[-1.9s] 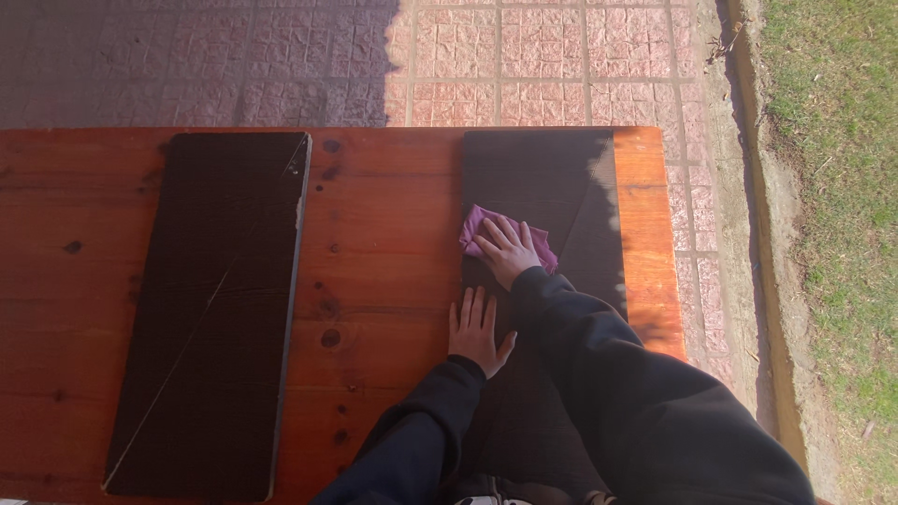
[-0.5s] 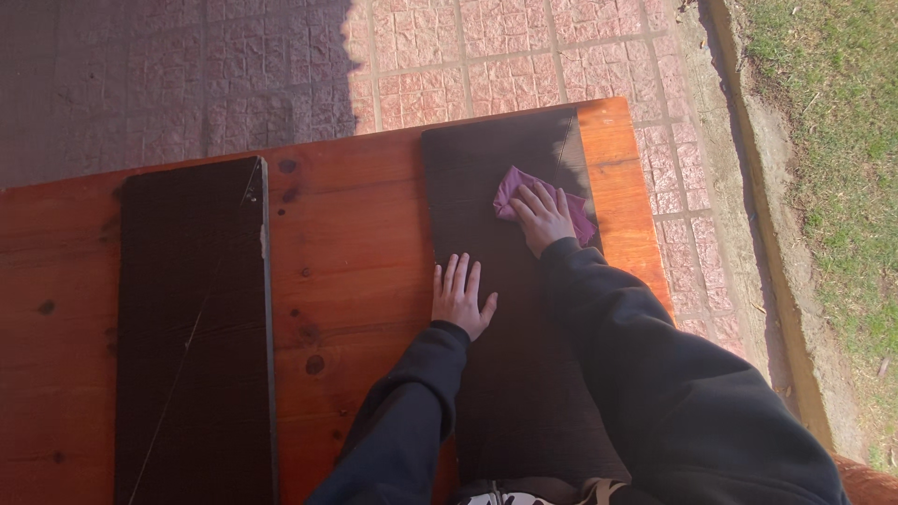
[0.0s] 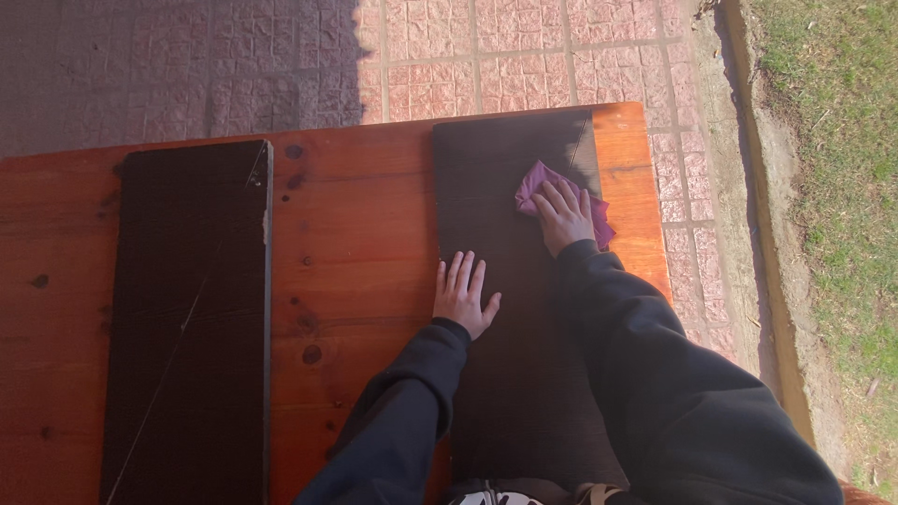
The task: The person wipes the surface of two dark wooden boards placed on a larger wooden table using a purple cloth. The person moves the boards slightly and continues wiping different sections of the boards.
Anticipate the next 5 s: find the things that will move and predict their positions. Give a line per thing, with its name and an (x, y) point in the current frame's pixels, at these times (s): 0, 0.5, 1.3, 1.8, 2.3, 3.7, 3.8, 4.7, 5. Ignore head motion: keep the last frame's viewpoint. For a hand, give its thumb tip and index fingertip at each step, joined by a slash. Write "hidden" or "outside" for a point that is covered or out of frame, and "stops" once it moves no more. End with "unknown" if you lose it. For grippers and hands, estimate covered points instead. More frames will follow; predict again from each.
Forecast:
purple cloth: (558, 203) (557, 203) (530, 210) (518, 217) (515, 217) (501, 223) (512, 220) (537, 201) (534, 215)
right hand: (540, 214)/(534, 194) (536, 215)/(531, 194) (507, 227)/(499, 209) (498, 236)/(486, 218) (495, 236)/(483, 219) (485, 245)/(471, 229) (495, 242)/(481, 225) (514, 220)/(507, 199) (513, 236)/(503, 216)

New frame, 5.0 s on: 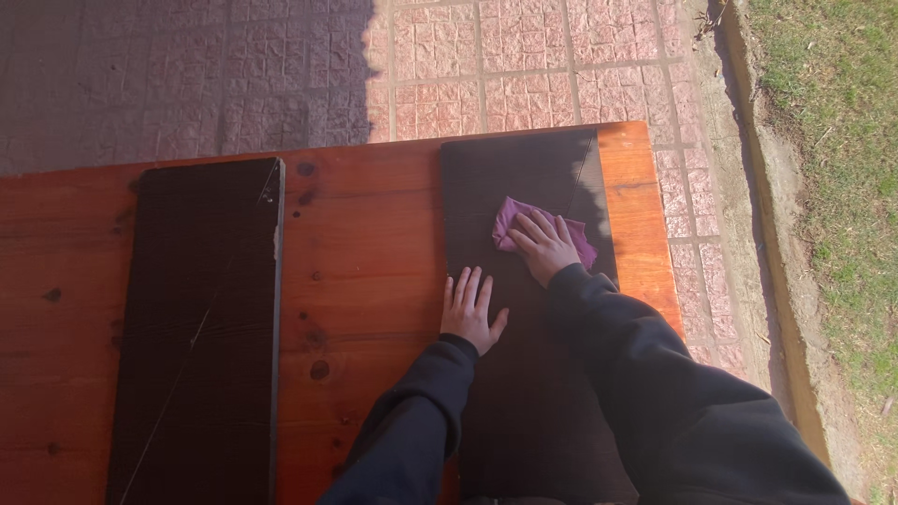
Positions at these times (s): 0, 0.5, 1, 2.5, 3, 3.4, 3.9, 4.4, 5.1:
purple cloth: (540, 230) (516, 216) (504, 210) (572, 194) (580, 187) (580, 182) (579, 167) (573, 168) (504, 174)
left hand: (505, 311)/(491, 279) (505, 310)/(490, 278) (504, 309)/(489, 278) (507, 310)/(494, 278) (512, 317)/(497, 281) (515, 314)/(498, 277) (519, 276)/(497, 241) (518, 275)/(498, 240) (513, 281)/(497, 241)
right hand: (519, 250)/(510, 231) (492, 233)/(486, 213) (482, 225)/(475, 207) (542, 203)/(543, 184) (552, 197)/(552, 179) (549, 193)/(550, 175) (549, 178)/(550, 158) (543, 179)/(544, 161) (479, 188)/(476, 169)

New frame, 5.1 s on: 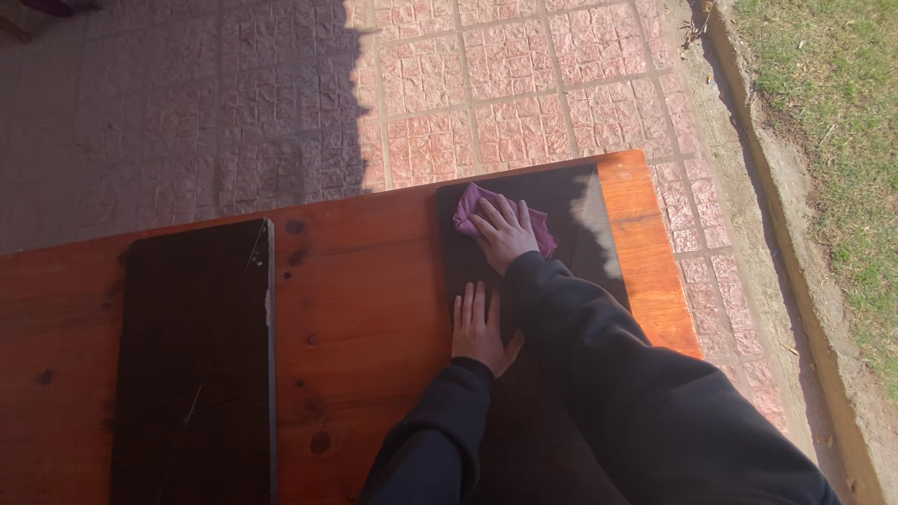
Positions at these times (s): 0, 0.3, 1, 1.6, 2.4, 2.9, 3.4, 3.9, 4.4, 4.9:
purple cloth: (500, 219) (465, 238) (574, 181) (575, 175) (468, 199) (474, 195) (470, 244) (557, 322) (645, 454) (644, 481)
left hand: (518, 335)/(497, 293) (510, 350)/(496, 298) (526, 326)/(501, 290) (526, 326)/(501, 291) (514, 339)/(495, 299) (516, 332)/(494, 290) (512, 339)/(499, 292) (549, 406)/(542, 375) outside/(547, 495) outside
right hand: (474, 235)/(470, 215) (440, 258)/(433, 242) (546, 176)/(556, 163) (546, 172)/(556, 159) (442, 215)/(434, 195) (448, 212)/(439, 191) (476, 260)/(443, 254) (563, 330)/(543, 328) (643, 482)/(619, 468) outside/(614, 483)

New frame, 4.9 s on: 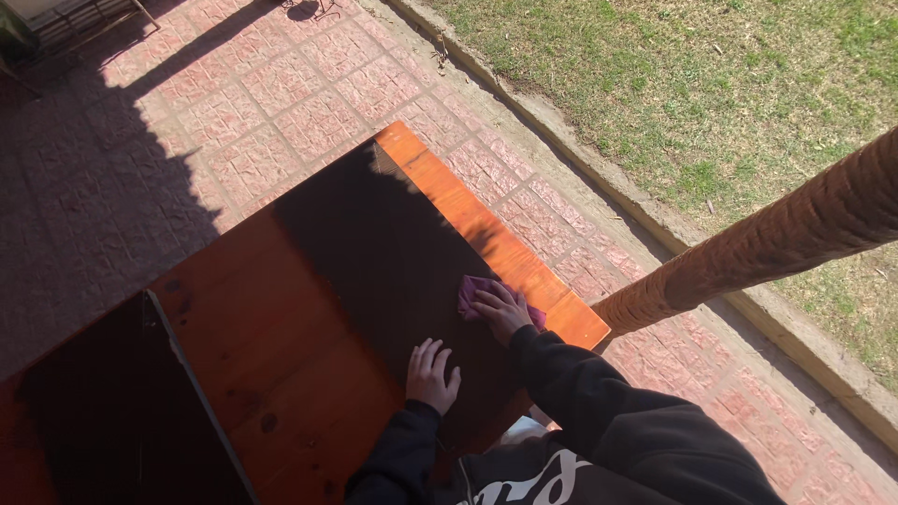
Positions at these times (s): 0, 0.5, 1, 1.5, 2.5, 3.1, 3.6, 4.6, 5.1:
purple cloth: (497, 303) (542, 319) (558, 317) stops
left hand: (455, 367)/(450, 350) (485, 376)/(480, 358) (539, 345)/(529, 317) (541, 344)/(530, 315) (427, 458)/(404, 451) outside outside outside outside
right hand: (484, 317)/(469, 306) (531, 325)/(521, 313) (550, 329)/(546, 308) (547, 330)/(545, 305) (449, 409)/(441, 388) outside outside outside outside

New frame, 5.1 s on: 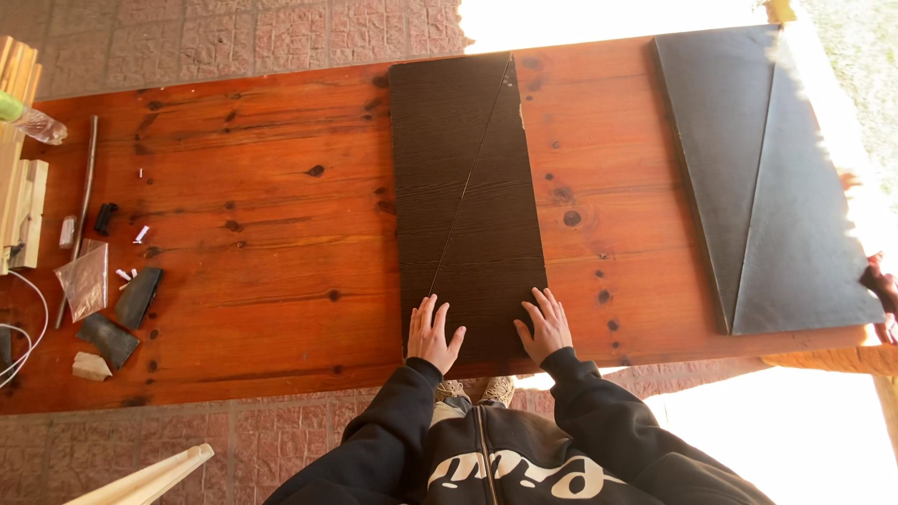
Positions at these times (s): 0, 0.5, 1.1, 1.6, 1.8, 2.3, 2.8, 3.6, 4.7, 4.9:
dark triangular board with chipped edge: (492, 267) (492, 267) (492, 267) (492, 267) (492, 267) (492, 267) (492, 267) (503, 274) (513, 277) (536, 280)
left hand: (464, 328)/(447, 305) (478, 335)/(456, 308) (479, 336)/(458, 305) (477, 334)/(456, 303) (481, 337)/(459, 307) (483, 313)/(449, 286) (469, 301)/(440, 286) (486, 308)/(442, 288) (485, 271)/(458, 282) (499, 268)/(473, 284)
right hand: (515, 322)/(522, 303) (516, 323)/(522, 300) (516, 322)/(522, 298) (514, 320)/(520, 297) (517, 324)/(523, 302) (518, 312)/(529, 290) (522, 319)/(534, 297) (521, 325)/(535, 303) (544, 327)/(548, 309) (570, 336)/(568, 317)

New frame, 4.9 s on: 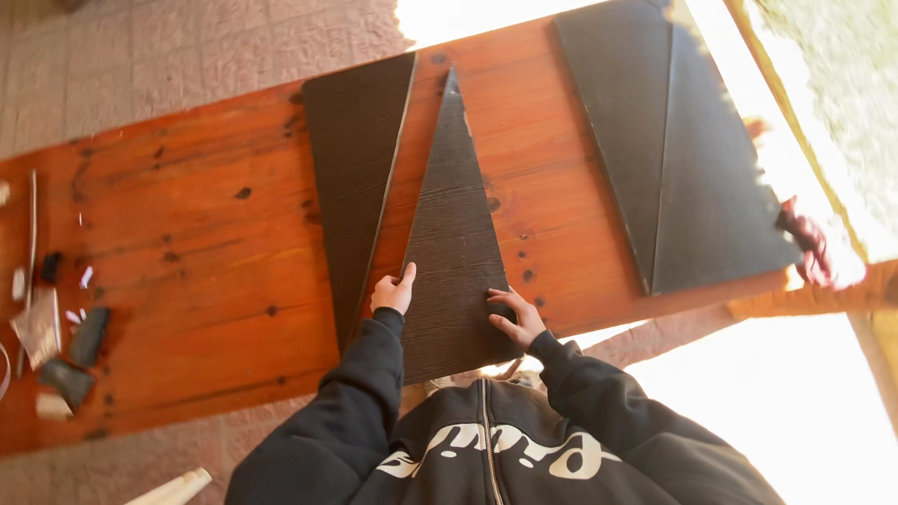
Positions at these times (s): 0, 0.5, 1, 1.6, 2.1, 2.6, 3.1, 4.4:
dark triangular board with chipped edge: (453, 269) (512, 239) (546, 226) (570, 209) (571, 208) (574, 207) stops
left hand: (413, 263)/(400, 282) (481, 253)/(463, 267) (511, 223)/(495, 239) (525, 207)/(508, 223) (525, 210)/(507, 223) (526, 213)/(507, 227) (544, 210)/(513, 225) (594, 265)/(575, 240)
right hand: (489, 318)/(488, 300) (566, 260)/(563, 269) (599, 246)/(595, 257) (628, 240)/(627, 215) (615, 247)/(615, 217) (621, 240)/(623, 216) (616, 245)/(618, 220) (627, 247)/(637, 219)

